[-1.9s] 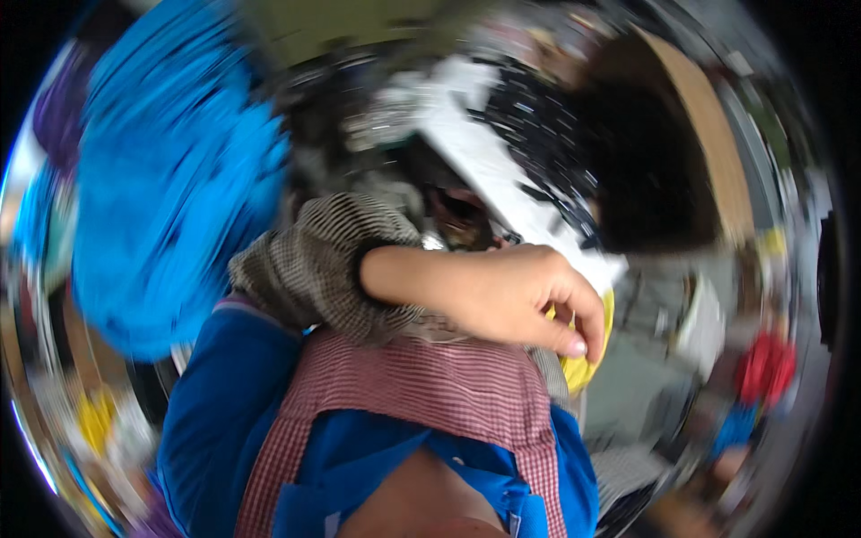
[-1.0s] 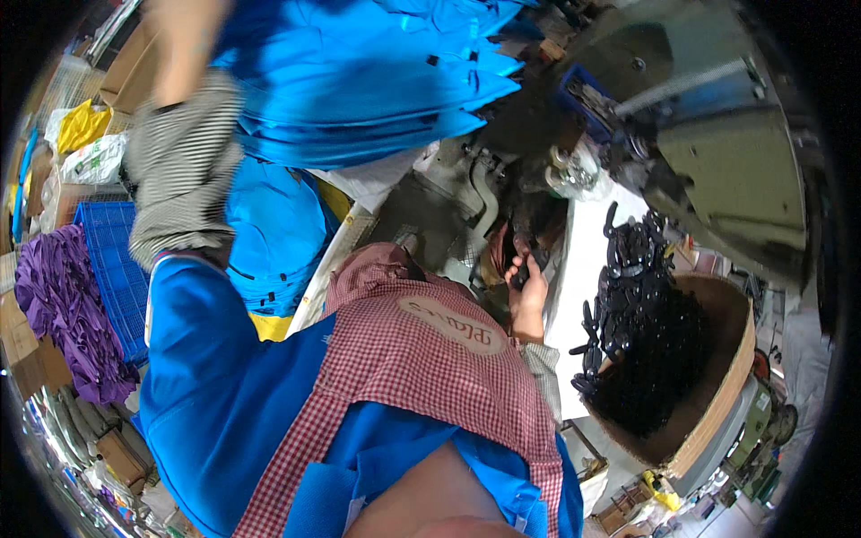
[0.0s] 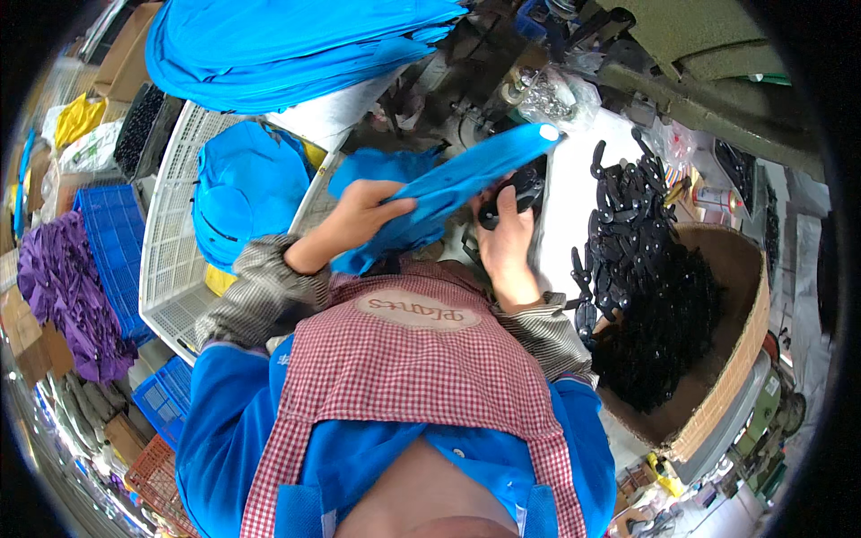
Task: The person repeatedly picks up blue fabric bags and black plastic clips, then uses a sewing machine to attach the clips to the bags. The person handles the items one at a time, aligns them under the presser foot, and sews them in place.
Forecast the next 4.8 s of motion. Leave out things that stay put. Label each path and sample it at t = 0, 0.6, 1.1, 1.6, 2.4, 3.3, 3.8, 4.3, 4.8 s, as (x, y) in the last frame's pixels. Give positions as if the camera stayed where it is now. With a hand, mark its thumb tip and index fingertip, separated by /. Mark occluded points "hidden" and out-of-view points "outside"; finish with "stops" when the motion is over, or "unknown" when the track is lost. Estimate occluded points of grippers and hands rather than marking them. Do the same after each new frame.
blue fabric bag: (430, 195) (521, 174) (508, 163) (485, 148) (484, 153) (501, 163) (457, 119) (495, 111) (508, 105)
black plastic hinged clip: (511, 199) (584, 157) (589, 115) (562, 107) (525, 98) (454, 175) (409, 146) (441, 106) (471, 96)
left hand: (411, 208)/(410, 201) (513, 157)/(518, 153) (527, 128)/(524, 130) (516, 86)/(520, 97) (507, 92)/(516, 101) (475, 162)/(491, 157) (451, 105)/(460, 104) (495, 67)/(499, 67) (519, 58)/(524, 62)
right hand: (510, 178)/(507, 162) (547, 136)/(566, 126) (553, 95)/(562, 87) (553, 73)/(552, 69) (533, 82)/(536, 94) (543, 82)/(546, 86) (540, 66)/(531, 68) (533, 110)/(521, 105) (542, 98)/(530, 95)

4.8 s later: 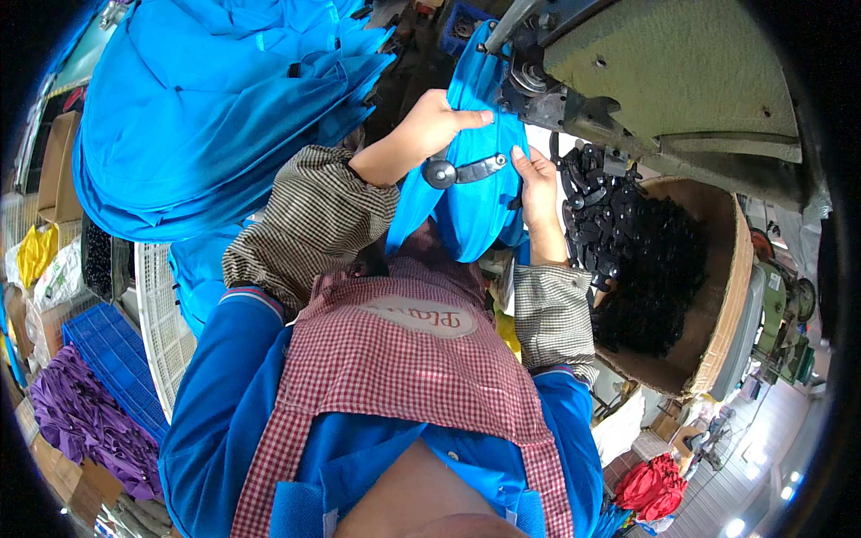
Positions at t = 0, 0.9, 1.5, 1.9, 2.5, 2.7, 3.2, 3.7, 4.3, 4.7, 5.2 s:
blue fabric bag: (478, 155) (468, 147) (464, 160) (457, 173) (412, 173) (390, 171) (276, 229) (211, 271) stops
blue fabric bag: (218, 110) (218, 110) (218, 110) (218, 110) (218, 110) (218, 110) (308, 238) (405, 223) (409, 204) (444, 202) (448, 205)
black plastic hinged clip: (449, 172) (456, 175) (465, 158) (462, 156) (414, 218) (398, 220) hidden hidden hidden hidden hidden
left hand: (488, 120)/(490, 117) (483, 115)/(486, 118) (472, 160)/(477, 158) (469, 159)/(474, 157) (423, 231)/(423, 205) (412, 233)/(402, 191) (212, 337)/(173, 305) (271, 288)/(258, 266) (422, 258)/(421, 217) (445, 273)/(463, 223) (452, 285)/(461, 232)
right hand: (515, 150)/(501, 146) (497, 167)/(494, 179) (507, 136)/(516, 149) (501, 127)/(502, 129) (514, 119)/(516, 122) (497, 111)/(491, 112) (473, 223)/(458, 230) (420, 308)/(418, 285) (453, 345)/(455, 334) (473, 343)/(471, 334) (479, 338)/(482, 327)

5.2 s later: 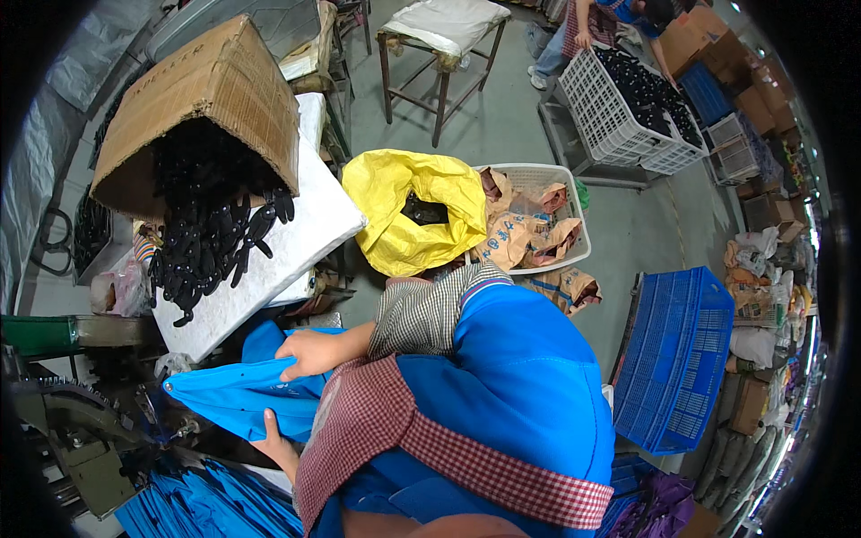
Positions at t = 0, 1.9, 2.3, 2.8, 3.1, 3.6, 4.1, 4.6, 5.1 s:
blue fabric bag: (252, 394) (252, 393) (230, 416) (217, 420) (214, 419) (213, 418) (216, 420) (223, 424) (237, 405)
black plastic hinged clip: hidden hidden hidden hidden hidden (210, 316) (184, 324) (193, 410) (189, 406)
left hand: (269, 410)/(243, 406) (249, 400)/(245, 396) (213, 421)/(211, 411) (181, 430)/(184, 420) (200, 428)/(205, 421) (197, 428)/(201, 419) (197, 429)/(202, 417) (195, 429)/(197, 417) (192, 436)/(199, 420)
right hand: (288, 380)/(290, 368) (221, 391)/(221, 387) (200, 414)/(203, 409) (173, 419)/(172, 413) (179, 371)/(183, 369) (206, 312)/(195, 314) (182, 331)/(174, 316) (181, 408)/(168, 397) (191, 375)/(187, 370)

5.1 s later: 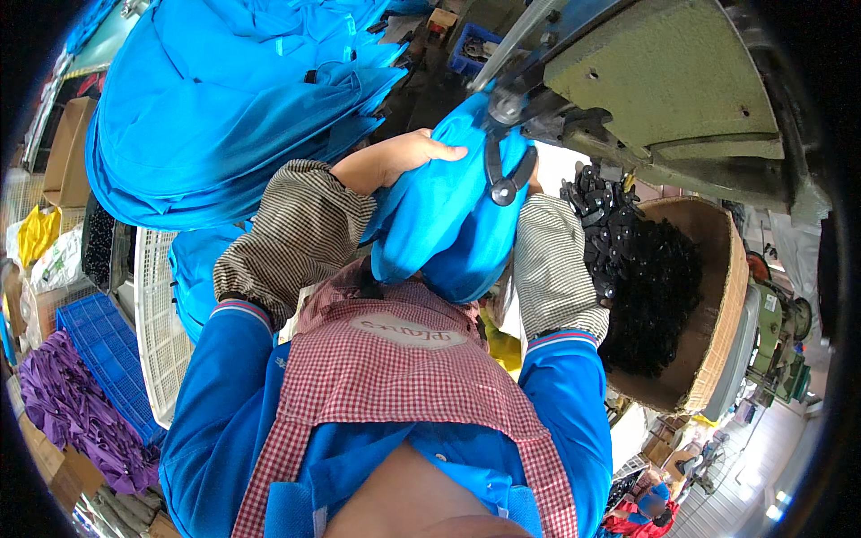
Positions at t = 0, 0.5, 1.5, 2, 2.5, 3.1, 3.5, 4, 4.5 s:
blue fabric bag: (451, 202) (439, 177) (452, 174) (462, 178) (458, 173) (476, 189) (262, 193) (217, 279) (217, 279)
blue fabric bag: (231, 105) (231, 105) (231, 105) (231, 105) (231, 105) (231, 105) (231, 105) (231, 105) (204, 68)
black plastic hinged clip: (504, 178) (431, 225) (441, 202) (459, 183) (472, 177) (481, 170) (177, 339) hidden hidden
left hand: (470, 154)/(469, 153) (430, 181)/(453, 163) (471, 154)/(474, 139) (481, 131)/(482, 131) (464, 151)/(468, 142) (470, 153)/(468, 141) (158, 301)/(155, 253) (269, 293)/(259, 272) (144, 101)/(136, 87)
right hand: (502, 142)/(508, 136) (505, 134)/(501, 136) (480, 197)/(470, 190) (504, 167)/(495, 163) (498, 152)/(494, 176) (494, 140)/(491, 129) (516, 134)/(521, 130) (514, 126)/(519, 120) (474, 124)/(470, 125)

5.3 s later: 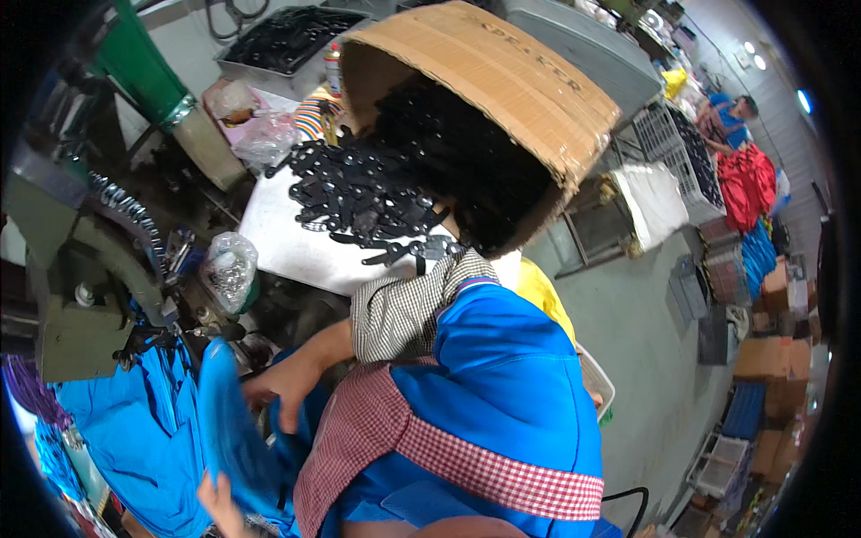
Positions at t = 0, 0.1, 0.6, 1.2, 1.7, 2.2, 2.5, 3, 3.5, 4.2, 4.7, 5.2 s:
blue fabric bag: (242, 430) (262, 391) (274, 320) (262, 335) (262, 336) (257, 325) (255, 325) (253, 321) (258, 328) (257, 332) (257, 330) (255, 350)
black plastic hinged clip: hidden hidden hidden hidden hidden (320, 214) (260, 289) (230, 336) (232, 335) (229, 339) (230, 339) (249, 377)
left hand: (216, 474)/(218, 477) (235, 424)/(240, 434) (253, 331)/(249, 323) (219, 326)/(225, 323) (217, 333)/(227, 327) (217, 340)/(230, 332) (218, 337)/(227, 328) (220, 334)/(230, 328) (216, 334)/(230, 330) (214, 333)/(227, 333) (212, 334)/(225, 329) (246, 363)/(250, 347)
right hand: (275, 425)/(238, 405) (245, 384)/(241, 355) (226, 311)/(222, 296) (203, 310)/(199, 292) (216, 309)/(215, 287) (330, 221)/(330, 210) (262, 260)/(254, 268) (228, 330)/(235, 334) (231, 332)/(248, 339) (276, 287)/(280, 299) (293, 268)/(292, 272) (258, 279)/(270, 295)

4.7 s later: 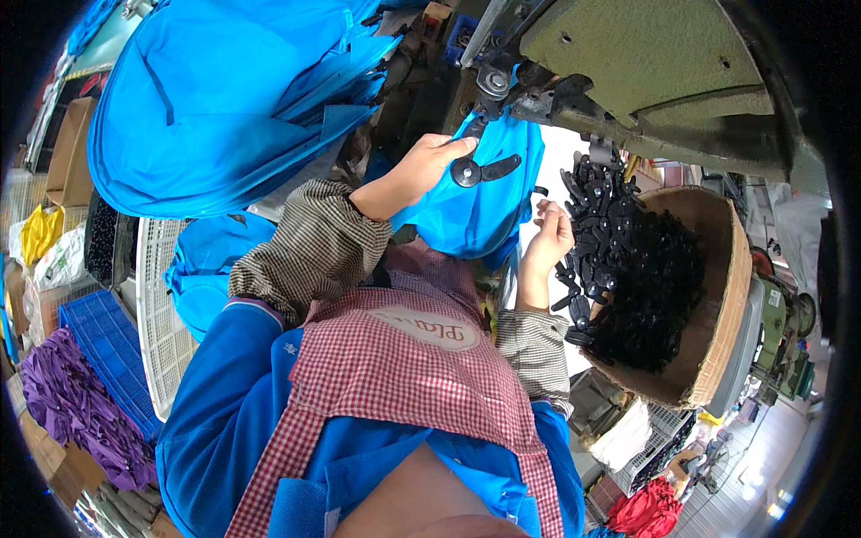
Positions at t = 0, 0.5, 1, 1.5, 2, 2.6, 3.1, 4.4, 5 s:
blue fabric bag: (478, 186) (451, 189) (435, 217) (421, 174) (471, 173) (470, 169) (466, 163) (467, 172) (411, 196)
black plastic hinged clip: (474, 165) (435, 203) (390, 233) (397, 229) (429, 190) (446, 174) (442, 170) (456, 157) (415, 247)
left hand: (471, 141)/(480, 155) (464, 201)/(470, 191) (414, 247)/(415, 217) (435, 162)/(438, 160) (475, 138)/(471, 131) (484, 118)/(486, 117) (478, 119)/(481, 118) (465, 161)/(469, 159) (425, 250)/(421, 213)
right hand: (552, 205)/(543, 201) (524, 167)/(503, 178) (498, 124)/(502, 123) (477, 156)/(470, 153) (514, 151)/(503, 144) unknown

